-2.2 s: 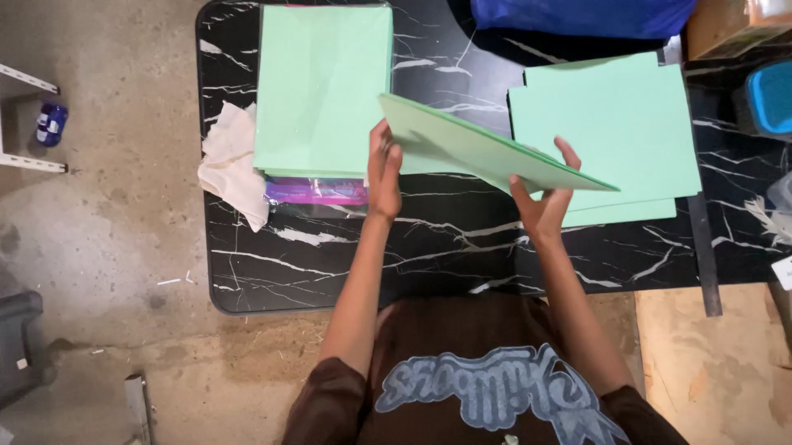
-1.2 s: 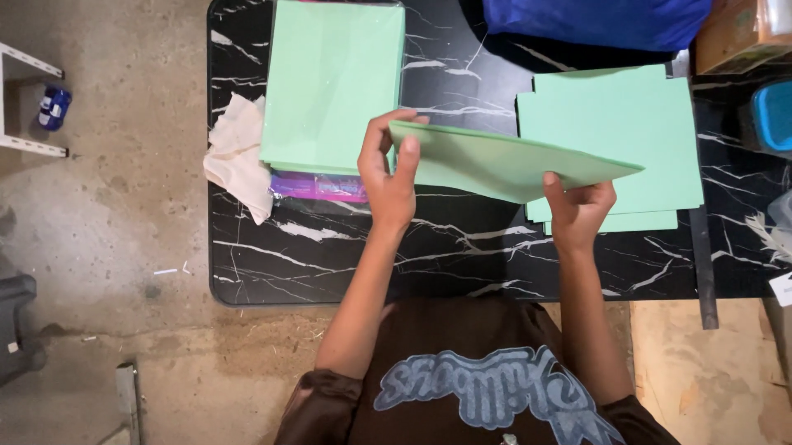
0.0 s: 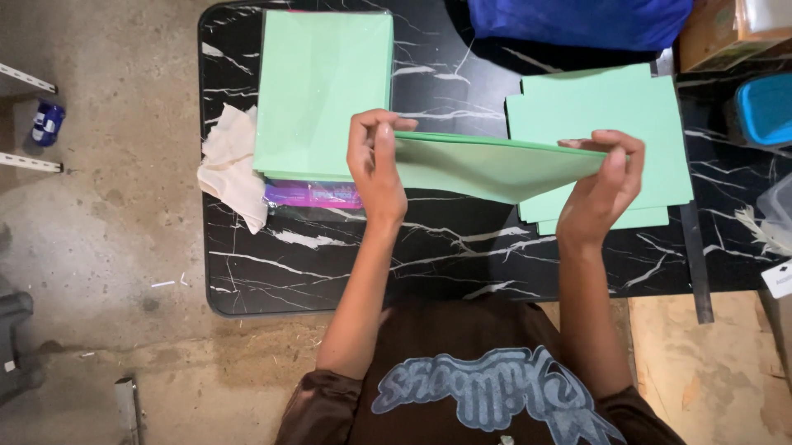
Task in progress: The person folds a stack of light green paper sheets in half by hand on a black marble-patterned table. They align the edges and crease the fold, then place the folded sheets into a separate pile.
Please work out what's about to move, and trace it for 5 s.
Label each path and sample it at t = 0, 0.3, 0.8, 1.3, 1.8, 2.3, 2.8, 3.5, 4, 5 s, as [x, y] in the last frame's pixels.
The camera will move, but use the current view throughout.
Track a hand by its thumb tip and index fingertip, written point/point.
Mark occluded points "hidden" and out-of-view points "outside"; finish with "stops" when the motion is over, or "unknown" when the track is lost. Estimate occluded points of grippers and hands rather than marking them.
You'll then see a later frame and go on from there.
stack of light green paper sheets: [495, 163] [495, 152] [493, 140] [485, 144] [494, 136] [444, 138] [456, 205] [447, 205] stops
left hand: [387, 125]/[396, 122] [437, 164]/[425, 143] [438, 165]/[421, 151] [420, 179]/[418, 171] [418, 190]/[416, 172] [384, 151]/[381, 139] [411, 183]/[399, 167] [393, 186]/[389, 178] [399, 193]/[396, 183] [396, 191]/[398, 173]
right hand: [617, 148]/[602, 141] [530, 175]/[536, 163] [519, 163]/[519, 164] [489, 178]/[491, 176] [473, 190]/[478, 183] [484, 175]/[494, 151] [484, 203]/[488, 197] [477, 207]/[504, 160] [425, 157]/[423, 137] [434, 160]/[426, 134]

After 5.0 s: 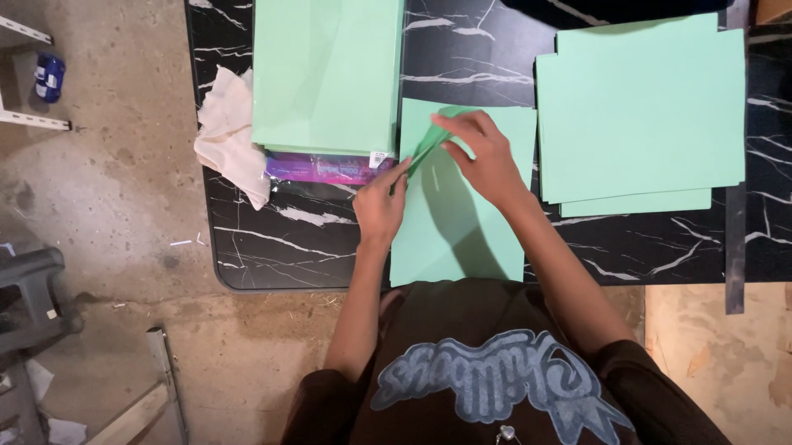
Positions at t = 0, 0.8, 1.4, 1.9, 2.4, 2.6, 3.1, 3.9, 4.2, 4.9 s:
left hand: [404, 176]/[406, 156] [415, 176]/[418, 165] [404, 160]/[401, 146] [405, 171]/[411, 143] [417, 168]/[415, 143] [414, 155]/[407, 156] [414, 164]/[413, 156] [422, 157]/[410, 152] [430, 165]/[431, 154] [408, 152]/[404, 122]
right hand: [448, 145]/[440, 116] [457, 146]/[447, 112] [474, 154]/[469, 139] [449, 142]/[445, 119] [457, 146]/[452, 137] [469, 158]/[462, 147] [445, 141]/[434, 110] [472, 152]/[469, 134] [461, 148]/[461, 135] [471, 155]/[469, 143]

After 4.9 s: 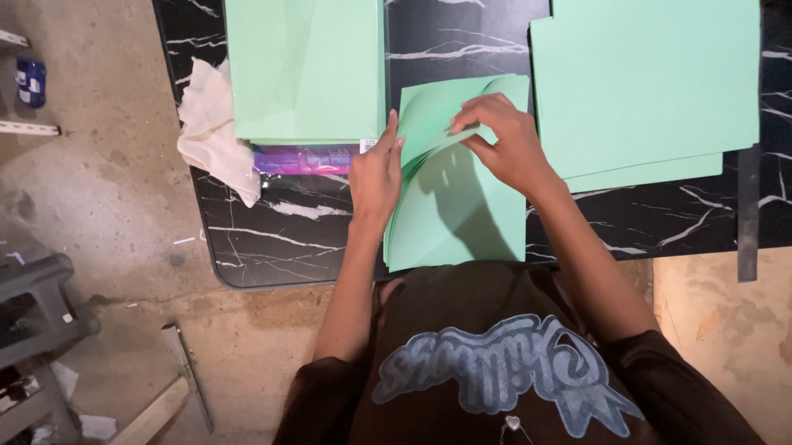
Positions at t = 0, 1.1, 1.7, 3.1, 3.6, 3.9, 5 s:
left hand: [399, 142]/[393, 111] [396, 134]/[396, 134] [392, 133]/[399, 124] [406, 144]/[385, 115] [394, 140]/[384, 114] [401, 150]/[393, 113] [417, 141]/[392, 98]
right hand: [463, 141]/[459, 129] [443, 137]/[436, 116] [443, 138]/[440, 132] [424, 140]/[422, 130] [435, 144]/[435, 125] [422, 141]/[422, 120] [444, 136]/[448, 126]

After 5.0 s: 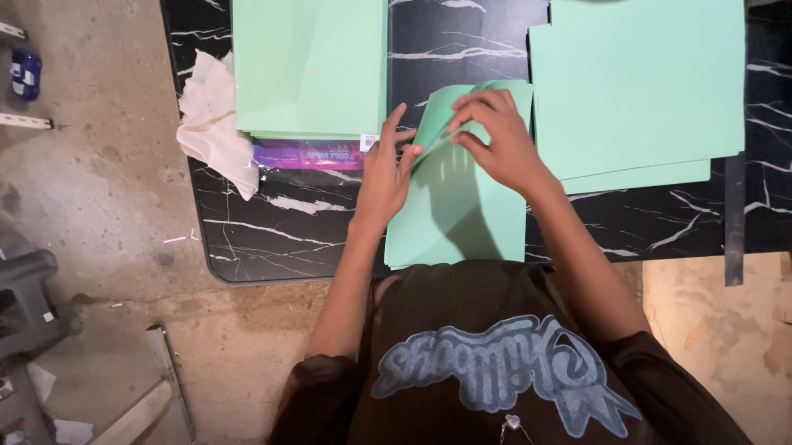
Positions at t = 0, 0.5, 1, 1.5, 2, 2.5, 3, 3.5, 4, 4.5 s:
left hand: [423, 146]/[400, 103] [408, 148]/[390, 96] [417, 174]/[413, 112] [421, 141]/[399, 101] [425, 151]/[411, 103] [425, 130]/[412, 98] [390, 151]/[401, 93] [394, 150]/[378, 89] [420, 153]/[403, 88] [415, 137]/[390, 81]
right hand: [451, 140]/[455, 131] [445, 144]/[436, 106] [458, 152]/[461, 141] [461, 149]/[455, 124] [444, 143]/[445, 128] [468, 151]/[461, 143] [451, 135]/[455, 127] [460, 138]/[451, 135] [457, 140]/[447, 145] [451, 154]/[452, 141]

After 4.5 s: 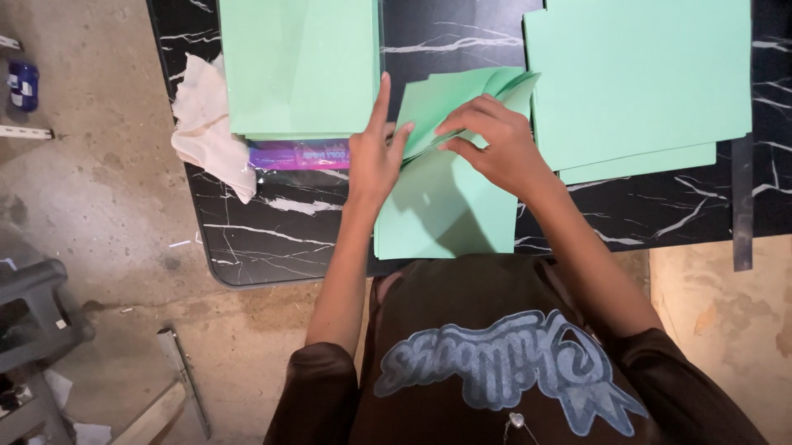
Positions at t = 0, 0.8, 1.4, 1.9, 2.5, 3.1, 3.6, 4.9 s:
left hand: [406, 130]/[378, 74] [393, 120]/[391, 118] [406, 135]/[410, 115] [406, 117]/[396, 93] [410, 138]/[399, 81] [429, 140]/[416, 104] [418, 127]/[418, 116] [408, 125]/[375, 65]
right hand: [441, 147]/[441, 133] [443, 143]/[441, 123] [447, 132]/[420, 105] [456, 143]/[448, 136] [441, 138]/[422, 95] [457, 134]/[446, 125] [461, 138]/[444, 113] [447, 130]/[433, 72]

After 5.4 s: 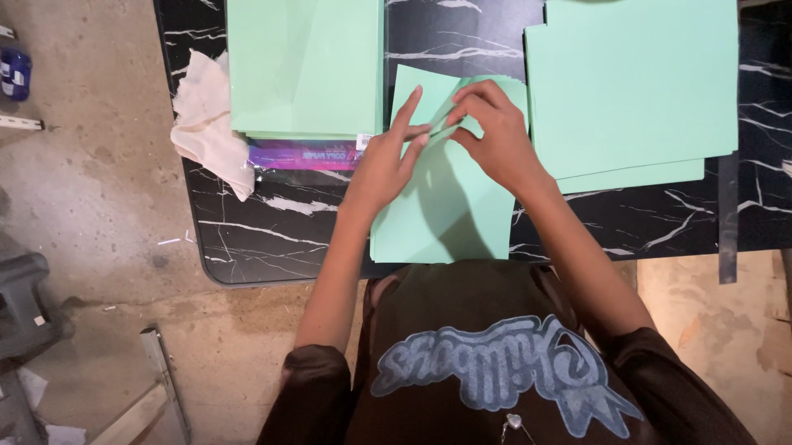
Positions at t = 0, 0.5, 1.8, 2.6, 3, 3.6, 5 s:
stack of light green paper sheets: [448, 169] [449, 167] [448, 172] [451, 168] [452, 171] [448, 191] [531, 142]
left hand: [427, 140]/[418, 84] [408, 130]/[394, 82] [424, 131]/[405, 73] [433, 125]/[407, 70] [423, 133]/[420, 93] [396, 187]/[399, 188] [430, 145]/[399, 124]
right hand: [450, 135]/[454, 120] [463, 144]/[463, 135] [458, 146]/[455, 135] [461, 146]/[455, 135] [461, 137]/[458, 120] [490, 158]/[582, 97] [620, 131]/[641, 110]

